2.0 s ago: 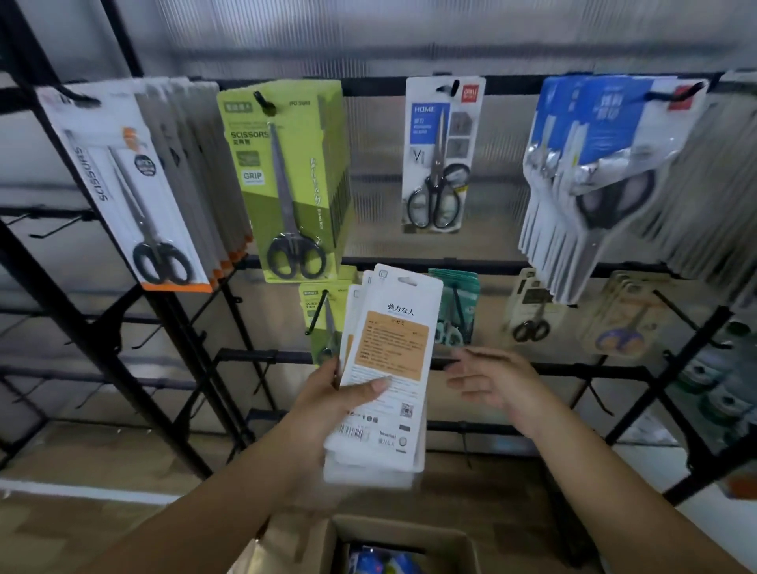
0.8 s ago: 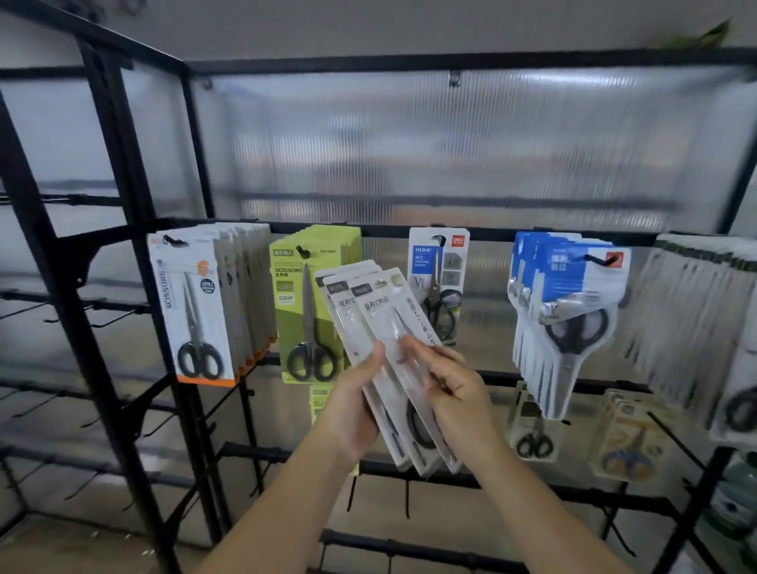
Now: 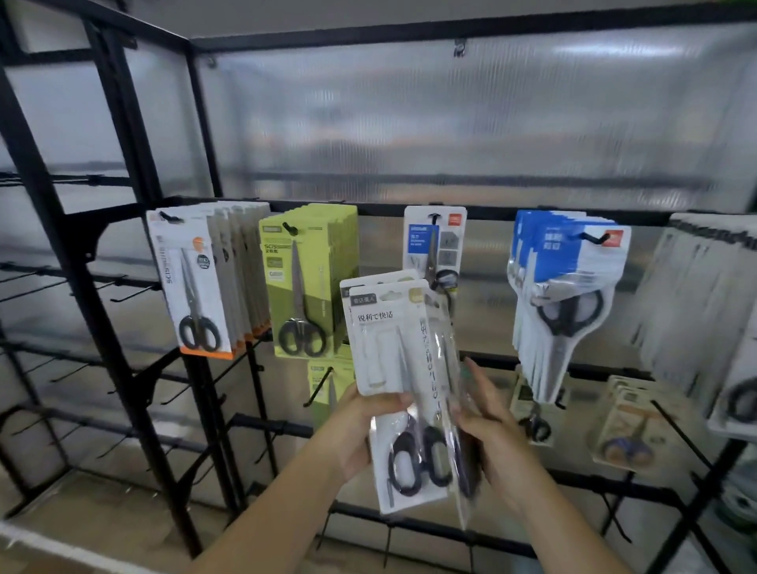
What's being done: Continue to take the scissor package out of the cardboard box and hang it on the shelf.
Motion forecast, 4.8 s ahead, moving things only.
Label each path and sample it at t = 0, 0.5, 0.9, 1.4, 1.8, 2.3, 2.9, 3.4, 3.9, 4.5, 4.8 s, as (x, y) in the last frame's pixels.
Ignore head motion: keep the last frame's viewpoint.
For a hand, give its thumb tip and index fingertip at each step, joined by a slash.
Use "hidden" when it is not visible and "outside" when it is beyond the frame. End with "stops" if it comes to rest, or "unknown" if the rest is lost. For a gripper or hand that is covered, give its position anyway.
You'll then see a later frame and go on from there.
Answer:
white pack of black scissors: (455, 414) (731, 441) outside outside outside outside outside hidden hidden hidden hidden
white pack of black scissors: (400, 396) (505, 387) (614, 361) (622, 378) (669, 391) outside outside outside outside hidden hidden
white pack of black scissors: (355, 355) (457, 344) (553, 314) (558, 323) (600, 379) (635, 378) (639, 379) (631, 374) outside outside outside
left hand: (414, 406)/(418, 378) (530, 406)/(519, 369) (638, 381)/(630, 352) (649, 396)/(633, 361) (662, 378)/(669, 368) (661, 398)/(659, 373) (664, 400)/(661, 375) (650, 397)/(648, 374) (723, 366)/(724, 334) (684, 382)/(683, 361) (683, 388)/(685, 367)
right hand: (438, 412)/(447, 357) (593, 410)/(663, 347) outside outside (703, 408)/(719, 390) outside outside outside outside outside outside

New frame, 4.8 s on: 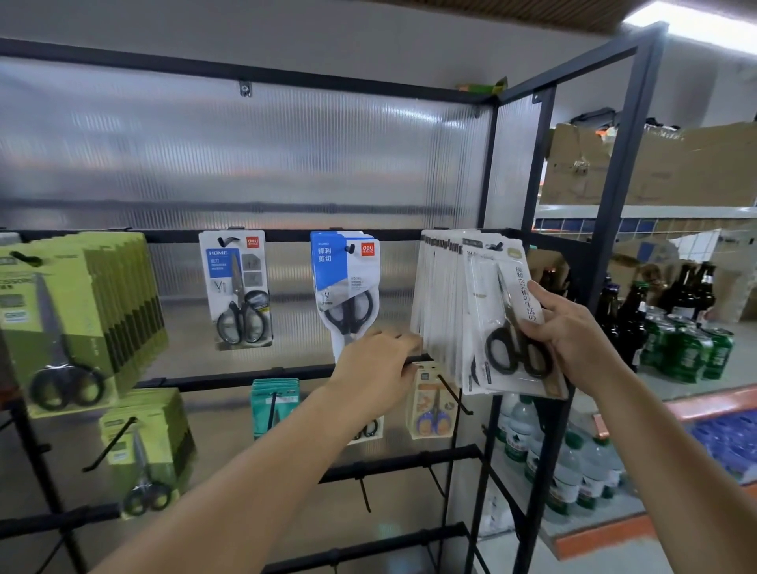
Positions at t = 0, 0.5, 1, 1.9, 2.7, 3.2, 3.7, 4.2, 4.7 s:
white pack of black scissors: (512, 322) (363, 377) stops
beige pack of light-blue scissors: hidden hidden hidden hidden hidden outside outside outside (156, 456)
left hand: (416, 354)/(419, 339) (367, 364)/(368, 347) (216, 532)/(220, 518) outside outside outside outside outside (143, 470)/(183, 433)
right hand: (517, 324)/(524, 285) (439, 364)/(435, 344) (287, 531)/(283, 513) outside outside outside outside outside (163, 473)/(159, 433)

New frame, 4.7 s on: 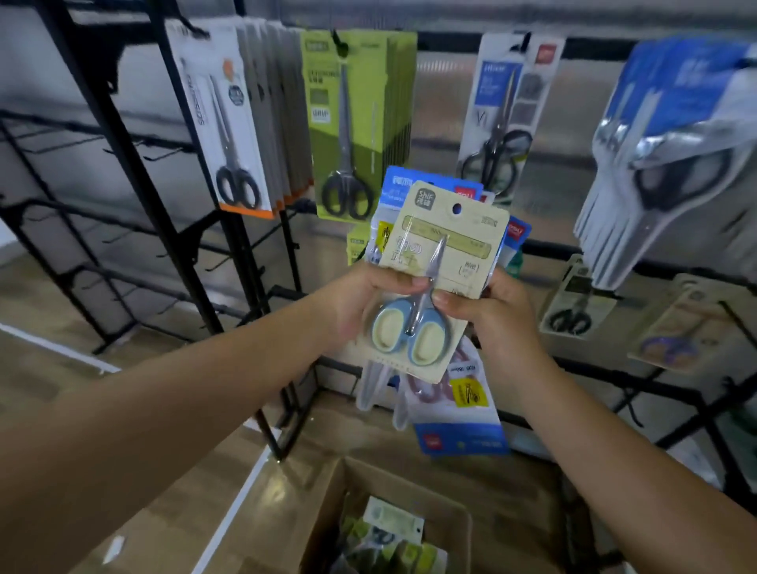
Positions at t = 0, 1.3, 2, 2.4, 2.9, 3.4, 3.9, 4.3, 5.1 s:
beige pack of light-blue scissors: (429, 282) (389, 188) (387, 206) (392, 220) (383, 238) (387, 229) (408, 188) (382, 201) (491, 185)
blue-topped pack of black scissors: hidden hidden (470, 226) (470, 234) (546, 266) (531, 298) (477, 247) (445, 252) (721, 190)
blue-topped pack of pink scissors: (450, 396) (455, 322) (449, 333) (443, 341) (394, 364) (371, 372) (364, 357) (336, 353) (487, 330)
left hand: (425, 291)/(449, 269) (406, 203)/(411, 189) (399, 209)/(405, 196) (408, 222)/(410, 213) (396, 251)/(397, 218) (404, 257)/(415, 220) (412, 218)/(433, 207) (394, 221)/(405, 213) (510, 202)/(515, 187)
right hand: (431, 299)/(436, 261) (468, 247)/(452, 270) (448, 254)/(447, 265) (463, 248)/(466, 257) (548, 246)/(541, 237) (528, 222)/(541, 203) (493, 196)/(473, 168) (477, 244)/(500, 219) outside

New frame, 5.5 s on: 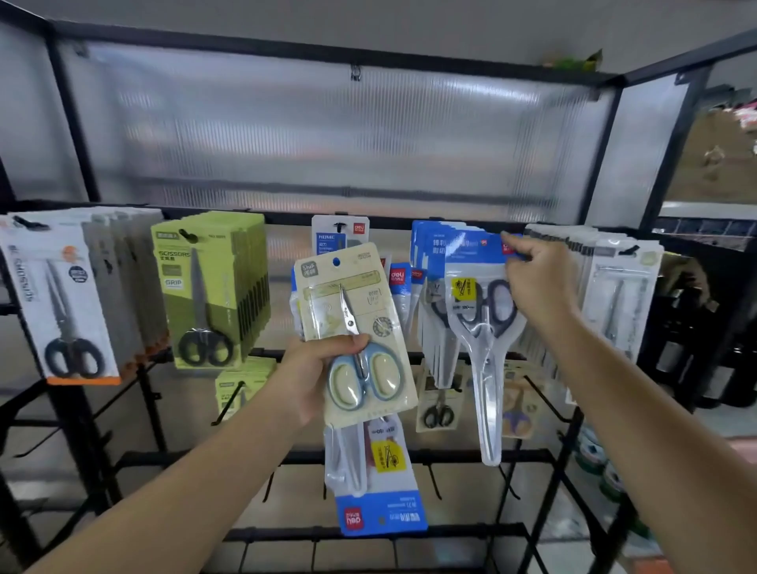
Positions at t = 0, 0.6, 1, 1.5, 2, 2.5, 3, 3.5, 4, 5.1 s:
beige pack of light-blue scissors: (354, 334) (368, 336) (364, 331) (353, 333) (357, 339) (350, 339) (343, 322) (350, 320) (365, 320) (354, 326)
blue-topped pack of black scissors: (485, 325) (463, 313) (470, 287) (470, 287) hidden hidden hidden hidden hidden hidden
blue-topped pack of black scissors: (416, 290) (424, 296) (429, 299) (429, 314) (466, 313) (465, 319) (460, 298) (460, 298) (460, 298) hidden
blue-topped pack of pink scissors: (381, 464) (414, 453) (409, 453) (401, 448) (393, 453) (381, 456) (382, 437) (339, 475) (360, 563) (360, 563)
blue-topped pack of red scissors: hidden hidden (412, 293) (399, 300) (403, 308) (396, 310) (389, 292) (401, 291) (428, 305) (465, 325)
left hand: (369, 344)/(375, 328) (383, 346)/(380, 323) (376, 347)/(379, 341) (362, 345)/(369, 337) (368, 352)/(375, 335) (362, 349)/(370, 329) (363, 339)/(366, 321) (367, 330)/(375, 315) (379, 336)/(384, 314) (368, 335)/(373, 316)
right hand: (519, 261)/(506, 232) (495, 267)/(484, 242) (412, 321)/(397, 329) (425, 308)/(416, 314) (485, 275)/(494, 231) (479, 285)/(482, 242) (383, 335)/(368, 334) (395, 312)/(395, 332) (421, 308)/(430, 285) (492, 275)/(497, 236)

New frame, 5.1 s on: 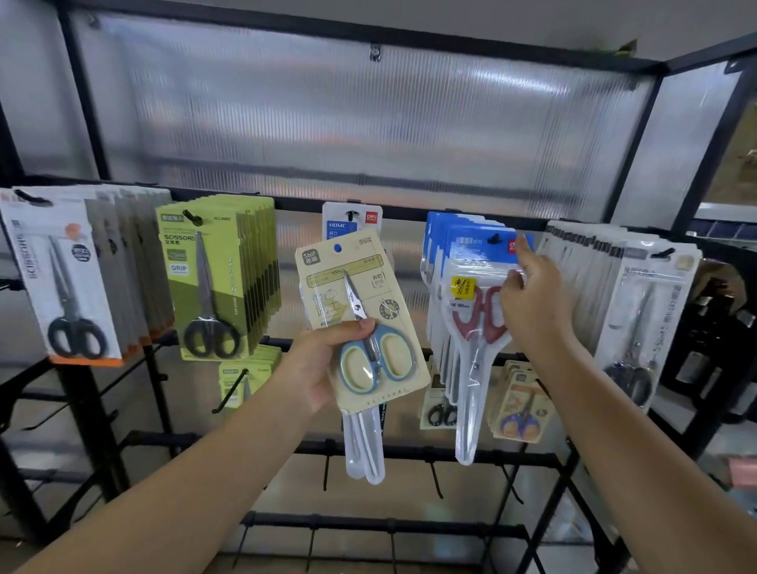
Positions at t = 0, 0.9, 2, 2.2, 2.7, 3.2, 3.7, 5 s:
beige pack of light-blue scissors: (361, 321) (379, 333) (363, 326) (369, 318) (405, 323) (386, 320) (307, 401) (331, 498)
blue-topped pack of red scissors: (479, 325) (490, 282) hidden hidden hidden hidden hidden hidden
blue-and-white pack of black scissors: (357, 438) (435, 302) (476, 310) (482, 304) stops
small blue-topped pack of black scissors: (373, 444) (385, 460) (380, 447) (389, 441) (401, 446) (472, 334) (455, 408) (479, 525)
left hand: (375, 331)/(381, 311) (390, 353)/(394, 320) (377, 337)/(382, 314) (382, 328)/(389, 305) (414, 342)/(410, 301) (399, 328)/(400, 300) (320, 415)/(316, 389) (334, 487)/(343, 481)
right hand: (511, 273)/(519, 231) (429, 296)/(420, 298) (512, 286)/(517, 244) (450, 315)/(441, 304) (445, 306)/(433, 314) (503, 281)/(510, 295) (474, 368)/(479, 372) (497, 494)/(499, 495)

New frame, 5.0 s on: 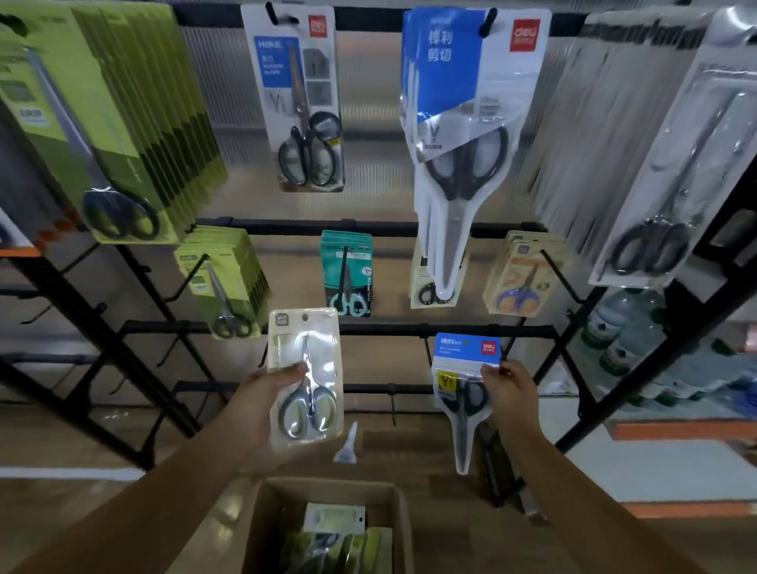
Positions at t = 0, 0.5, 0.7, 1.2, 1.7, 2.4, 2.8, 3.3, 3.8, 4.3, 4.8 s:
beige pack of light-blue scissors: (305, 379) (109, 414) (17, 419) outside outside outside outside (110, 366) (363, 371) (544, 369) (556, 342)
small blue-topped pack of black scissors: (464, 393) (287, 396) (176, 392) (98, 350) (111, 348) (145, 306) (144, 272) stops
left hand: (307, 369)/(317, 363) (103, 403)/(122, 408) (6, 408)/(39, 410) outside outside outside outside/(14, 344) (103, 366)/(86, 357) (287, 348)/(295, 347) (439, 363)/(443, 359) (475, 369)/(473, 365)
right hand: (482, 368)/(483, 369) (277, 371)/(269, 370) (139, 356)/(122, 366) (45, 311)/(28, 325) (68, 309)/(51, 326) (94, 263)/(89, 274) (63, 311)/(66, 304) (132, 366)/(131, 327) (388, 378)/(379, 333) (574, 373)/(603, 319) (586, 337)/(596, 296)

